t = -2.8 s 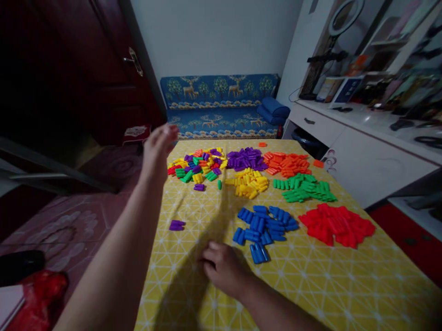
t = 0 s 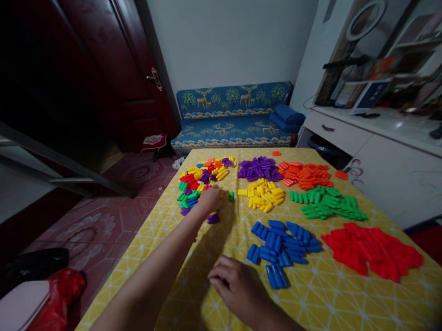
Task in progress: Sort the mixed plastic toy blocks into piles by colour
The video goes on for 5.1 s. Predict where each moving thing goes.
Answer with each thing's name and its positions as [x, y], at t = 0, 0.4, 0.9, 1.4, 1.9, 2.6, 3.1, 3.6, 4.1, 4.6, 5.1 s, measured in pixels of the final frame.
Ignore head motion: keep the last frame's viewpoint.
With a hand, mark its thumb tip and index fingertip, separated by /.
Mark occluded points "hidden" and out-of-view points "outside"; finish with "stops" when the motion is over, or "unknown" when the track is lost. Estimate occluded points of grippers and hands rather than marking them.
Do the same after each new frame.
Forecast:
small green toy block: [232, 196] [231, 203] [228, 216] [247, 241] [257, 232] hidden hidden hidden hidden hidden hidden
yellow toy block: hidden hidden hidden [209, 217] [209, 217] [214, 218] [243, 233] [273, 194] hidden hidden hidden
purple toy block: hidden hidden hidden hidden hidden hidden [207, 216] [210, 215] [233, 223] [255, 194] hidden
left hand: [222, 198]/[226, 196] [234, 205]/[237, 199] [230, 219]/[230, 212] [245, 237]/[242, 232] [244, 230]/[243, 237] [212, 220]/[215, 209] [242, 230]/[238, 226] [214, 218]/[213, 210] [228, 224]/[234, 220] [226, 223]/[231, 220] [217, 214]/[222, 207]
right hand: [214, 278]/[210, 284] [216, 278]/[213, 284] [229, 259]/[225, 252] [247, 244]/[246, 234] [263, 229]/[262, 226] [277, 215]/[283, 203] [247, 230]/[245, 221] [267, 200]/[275, 188] [239, 229]/[237, 214] [253, 193]/[252, 187] [224, 240]/[227, 223]

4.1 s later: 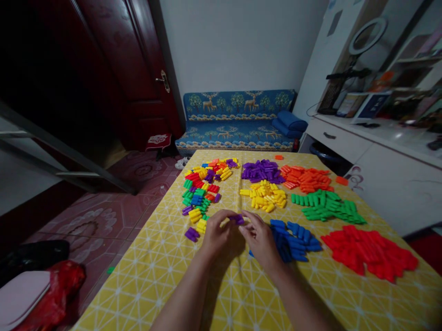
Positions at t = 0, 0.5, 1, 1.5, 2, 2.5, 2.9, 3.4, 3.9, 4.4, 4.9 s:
purple toy block: [238, 219] [259, 193] hidden hidden hidden hidden hidden hidden hidden hidden hidden
small purple toy block: [217, 198] [217, 198] [217, 198] [224, 205] [239, 228] hidden hidden hidden hidden hidden hidden
blue toy block: [200, 192] [200, 192] [200, 192] [200, 192] [200, 192] [196, 200] [209, 203] [216, 207] [237, 218] [240, 218] [242, 220]
left hand: [232, 220]/[238, 217] [230, 220]/[235, 218] [221, 211]/[226, 205] [228, 205]/[230, 205] [237, 223]/[231, 226] [209, 213]/[200, 201] [207, 207]/[204, 206] [210, 200]/[204, 190] [223, 214]/[227, 203] [228, 216]/[229, 208] [228, 215]/[228, 207]
right hand: [243, 226]/[241, 212] [256, 193]/[256, 188] [228, 235]/[231, 219] [230, 234]/[236, 218] [237, 229]/[235, 225] [258, 181]/[259, 173] [233, 231]/[228, 221] [232, 234]/[224, 227] [237, 228]/[240, 212] [237, 226]/[240, 212] [236, 226]/[241, 208]

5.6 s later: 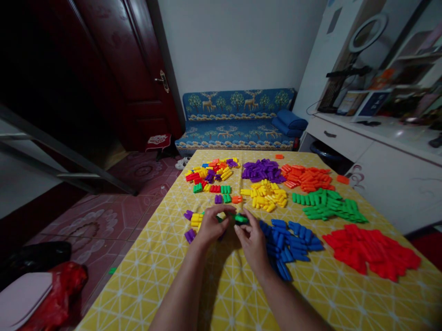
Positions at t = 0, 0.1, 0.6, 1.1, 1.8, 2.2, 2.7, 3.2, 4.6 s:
green toy block: [241, 219] [240, 222] [240, 218] [302, 200] hidden hidden hidden hidden hidden
green toy block: hidden hidden hidden [210, 209] [241, 214] [278, 201] hidden hidden hidden
bunch of green toy blocks: hidden hidden hidden [222, 231] [222, 231] [222, 231] [218, 222] [217, 202] [231, 206]
left hand: [229, 218]/[236, 211] [234, 218]/[238, 211] [235, 216]/[237, 212] [207, 197]/[213, 197] [236, 215]/[237, 207] [234, 216]/[233, 211] [218, 233]/[223, 214] [222, 207]/[217, 194] [231, 210]/[231, 199]
right hand: [238, 225]/[242, 211] [239, 223]/[239, 216] [241, 221]/[242, 218] [302, 202]/[306, 204] [249, 219]/[248, 203] [276, 204]/[275, 201] [321, 203]/[334, 203] [325, 204]/[347, 202] [301, 204]/[320, 197]

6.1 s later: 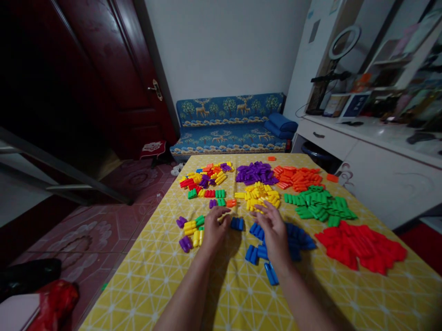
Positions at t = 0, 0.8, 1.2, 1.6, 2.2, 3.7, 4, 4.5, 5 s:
green toy block: [220, 194] [220, 202] [238, 220] [251, 215] hidden hidden hidden hidden hidden
green toy block: [222, 202] [222, 206] [230, 219] [236, 222] [230, 220] [231, 214] [235, 218] [303, 211] hidden
left hand: [227, 215]/[231, 211] [219, 207]/[225, 202] [237, 222]/[234, 212] [242, 226]/[241, 218] [237, 220]/[233, 213] [233, 220]/[231, 208] [236, 223]/[234, 210] [237, 223]/[235, 209] [224, 219]/[223, 207]
right hand: [260, 213]/[265, 203] [234, 230]/[236, 217] [236, 226]/[239, 213] [250, 218]/[251, 209] [290, 208]/[293, 204] unknown

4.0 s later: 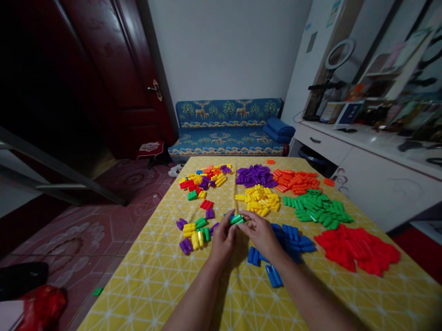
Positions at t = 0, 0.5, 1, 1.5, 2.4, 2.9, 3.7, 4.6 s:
green toy block: [237, 220] [304, 214] hidden hidden hidden hidden hidden hidden
purple toy block: [210, 214] [210, 214] hidden hidden [226, 235] [231, 227] hidden hidden
purple toy block: [214, 228] [214, 228] hidden hidden [229, 240] [230, 233] [228, 221] [260, 215]
left hand: [238, 225]/[236, 212] [239, 225]/[237, 212] [225, 221]/[225, 209] [218, 223]/[221, 215] [211, 215]/[226, 209] [213, 214]/[229, 208] [224, 221]/[230, 207] [207, 214]/[238, 210]
right hand: [239, 224]/[237, 214] [300, 209]/[306, 206] [262, 217]/[263, 207] [246, 227]/[241, 222] [230, 243]/[223, 227] [234, 236]/[230, 218] [234, 218]/[231, 211] [262, 215]/[261, 212]

